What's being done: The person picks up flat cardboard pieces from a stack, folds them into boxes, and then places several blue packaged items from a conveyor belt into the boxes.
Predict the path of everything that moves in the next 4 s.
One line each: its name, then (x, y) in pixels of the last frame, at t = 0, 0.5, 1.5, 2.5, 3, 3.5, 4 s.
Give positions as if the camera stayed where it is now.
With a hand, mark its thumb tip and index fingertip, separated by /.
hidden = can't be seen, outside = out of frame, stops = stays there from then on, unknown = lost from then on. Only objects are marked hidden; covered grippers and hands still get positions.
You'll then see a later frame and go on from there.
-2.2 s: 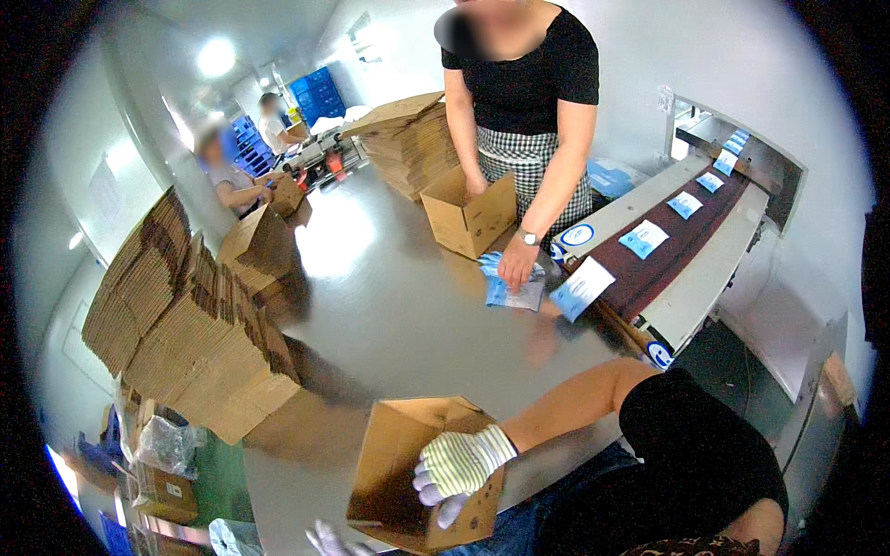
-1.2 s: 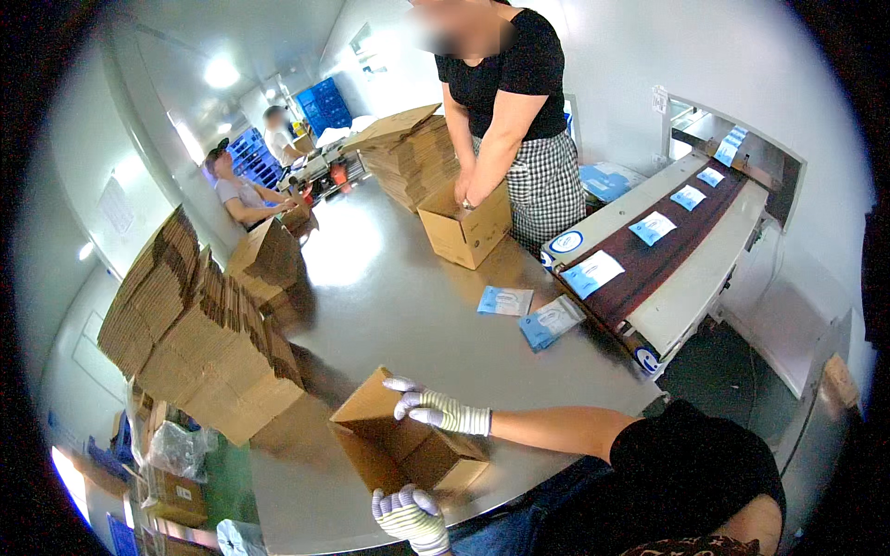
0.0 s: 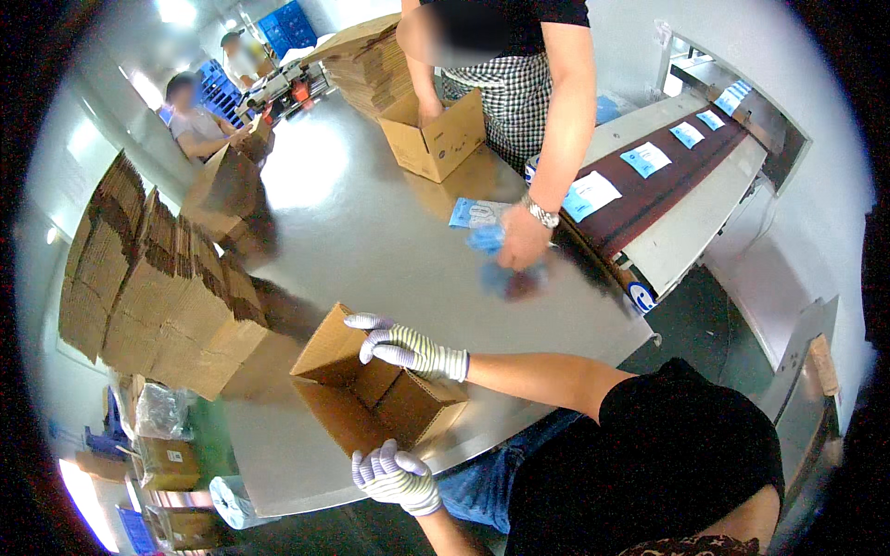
bunch of blue packets: hidden (533, 247) (533, 247) (533, 247) (539, 264) (442, 303) (381, 420)
left hand: (395, 452)/(392, 447) (401, 456)/(399, 448) (405, 458)/(403, 451) (429, 442)/(408, 462) (424, 439)/(405, 458) (440, 445)/(424, 446) (445, 449)/(438, 451)
right hand: (372, 355)/(366, 361) (376, 359)/(371, 365) (376, 357)/(371, 366) (483, 276)/(477, 258) (547, 259)/(534, 244) (470, 341)/(445, 303) (410, 424)/(389, 416)

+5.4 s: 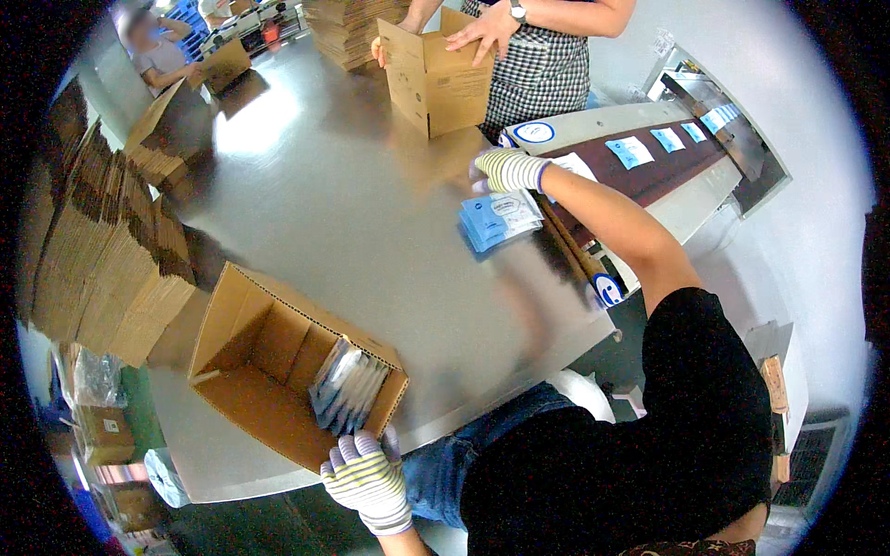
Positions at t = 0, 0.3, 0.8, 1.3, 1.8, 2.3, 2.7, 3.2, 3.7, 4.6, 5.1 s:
open brown cardboard box: (296, 368) (297, 368) (310, 358) (325, 349) (338, 344) (316, 353) (309, 364) (304, 371) (317, 362) (344, 340) (329, 290)
bunch of blue packets: (499, 220) (500, 219) (491, 323) (243, 384) (325, 374) (325, 374) (325, 374) (325, 374) (325, 374) (325, 374) hidden
bunch of blue packets: hidden hidden hidden hidden hidden (506, 222) (506, 222) (505, 219) (492, 282) (292, 381) (288, 285)
left hand: (382, 423)/(366, 442) (381, 422)/(364, 438) (391, 423)/(373, 440) (395, 430)/(387, 437) (410, 442)/(403, 442) (403, 432)/(380, 435) (399, 432)/(376, 437) (394, 435)/(375, 439) (401, 433)/(381, 437) (398, 445)/(387, 449) (342, 444)/(294, 437)
right hand: (478, 192)/(479, 180) (494, 204)/(475, 189) (515, 338)/(500, 296) (298, 385)/(253, 363) (302, 327)/(265, 272) (527, 131)/(529, 116) (576, 150)/(581, 143) (516, 187)/(503, 177) (511, 281)/(501, 256) (328, 405)/(291, 372) (338, 357)/(328, 342)

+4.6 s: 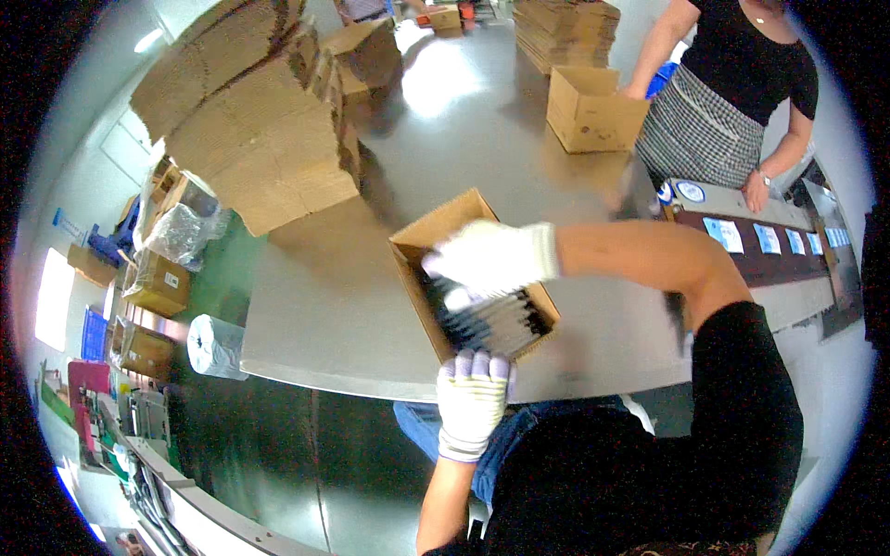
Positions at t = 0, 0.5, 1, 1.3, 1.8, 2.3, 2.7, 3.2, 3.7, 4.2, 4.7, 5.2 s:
open brown cardboard box: (473, 285) (472, 237) (420, 33) stops
bunch of blue packets: (448, 278) (474, 210) hidden hidden hidden hidden hidden hidden hidden hidden hidden hidden
tall stack of flat cardboard: (257, 118) (257, 118) (257, 118) (257, 118) (257, 118) (299, 165) (301, 169) (280, 202) (191, 248) (221, 190) (210, 187) (217, 196)
left hand: (507, 365)/(501, 362) (455, 350)/(423, 322) (402, 348)/(378, 329) (356, 306)/(333, 294) (303, 267)/(280, 266) (275, 256)/(260, 247) (283, 282)/(272, 274) (293, 348)/(273, 338) unknown
right hand: (468, 310)/(448, 273) (490, 280)/(485, 267) (430, 259)/(433, 229) (413, 250)/(417, 219) (381, 236)/(389, 199) (370, 233)/(384, 192) (391, 245)/(403, 208) (416, 341)/(424, 291) (408, 324)/(412, 303) (328, 41)/(313, 71) outside/(289, 28) (302, 25)/(288, 40)

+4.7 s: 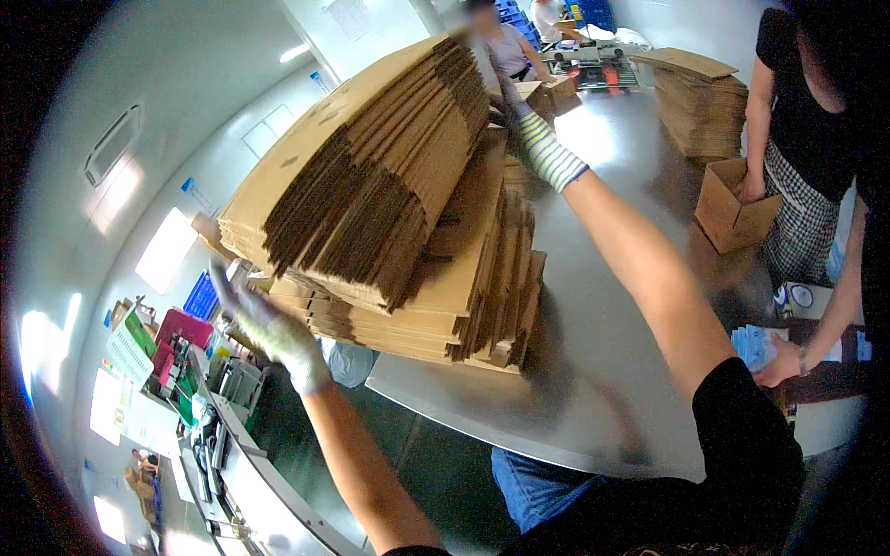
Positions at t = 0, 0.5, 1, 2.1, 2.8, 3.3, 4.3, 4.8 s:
tall stack of flat cardboard: (396, 215) (389, 222) (400, 212) (420, 221) stops
foldable brown cardboard box: hidden hidden hidden (368, 84) outside (614, 129) (649, 397) (629, 409)
left hand: (241, 281)/(219, 259) (292, 278)/(290, 256) (254, 262)/(249, 235) (271, 169)/(267, 141) (198, 136)/(142, 118) (429, 498)/(400, 423) (510, 439)/(503, 412) (505, 393)/(459, 375)
right hand: (509, 74)/(472, 97) (483, 97)/(467, 104) (487, 95)/(484, 108) (650, 207)/(636, 198) (657, 248)/(642, 230) (751, 243)/(730, 210) (740, 330)/(738, 320) (697, 353)/(686, 345)

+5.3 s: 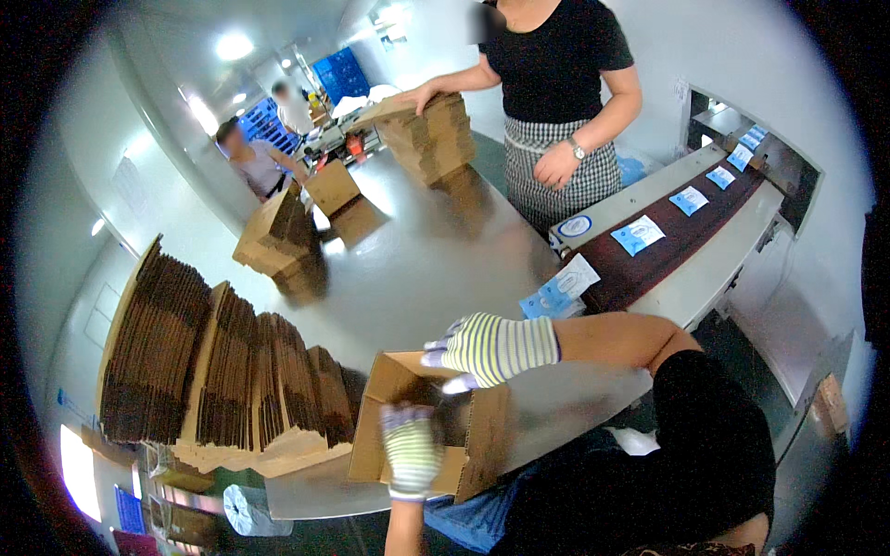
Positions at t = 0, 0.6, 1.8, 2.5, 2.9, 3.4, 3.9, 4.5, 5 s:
foldable brown cardboard box: (431, 424) (424, 421) (388, 409) (374, 408) (376, 401) (379, 424) (382, 420) (384, 420) (368, 424)
bunch of blue packets: (553, 299) (553, 299) (553, 299) (496, 379) (387, 438) (418, 442) stops
bunch of blue packets: hidden hidden hidden (514, 308) (514, 308) (514, 308) (546, 335) (372, 405) (392, 412)
left hand: (434, 438)/(427, 418) (374, 423)/(377, 417) (407, 481)/(401, 469) (416, 455)/(407, 453) (447, 458)/(443, 449) (438, 457)/(433, 459) (440, 459)/(436, 460) (454, 456)/(448, 453) (449, 467)/(442, 466)
right hand: (452, 387)/(434, 351) (411, 421)/(419, 404) (476, 328)/(459, 301) (522, 382)/(504, 351) (410, 428)/(389, 411) (463, 334)/(449, 315) (554, 342)/(555, 320) (402, 418)/(378, 405) (429, 450)/(404, 427)

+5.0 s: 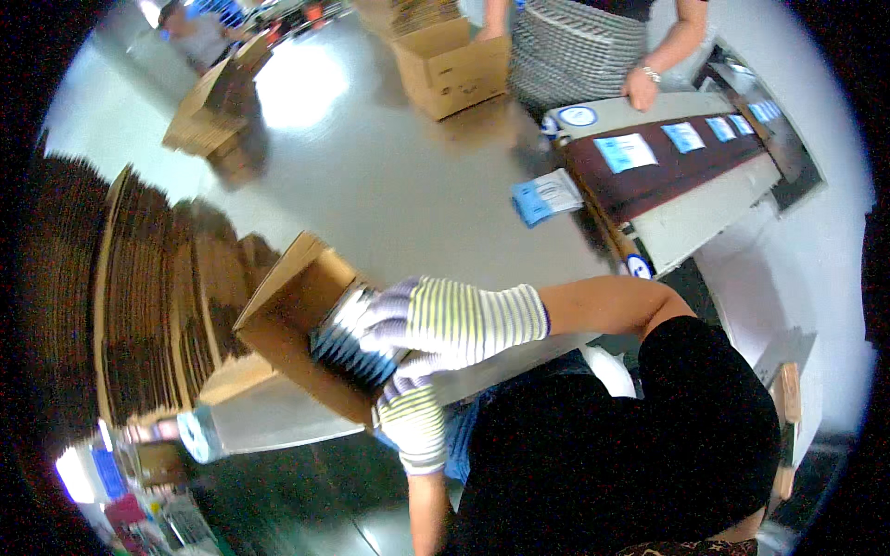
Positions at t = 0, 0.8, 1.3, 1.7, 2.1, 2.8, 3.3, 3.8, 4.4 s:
foldable brown cardboard box: (320, 331) (383, 306) (381, 301) (376, 300) (366, 309) (322, 368) (345, 336) (228, 118) outside
bunch of blue packets: (547, 197) (547, 197) (547, 197) (550, 196) (528, 256) (304, 320) (354, 284) hidden hidden
left hand: (421, 382)/(412, 381) (420, 373)/(415, 378) (418, 371)/(412, 373) (417, 374)/(411, 381) (418, 375)/(412, 377) (448, 383)/(441, 377) (378, 408)/(365, 396) (237, 444)/(211, 422) unknown
right hand: (408, 373)/(374, 343) (553, 182)/(546, 162) (555, 171)/(547, 157) (548, 187)/(531, 171) (539, 275)/(537, 251) (347, 326)/(303, 291) (455, 394)/(438, 355) (313, 190)/(299, 161) (433, 358)/(413, 328)

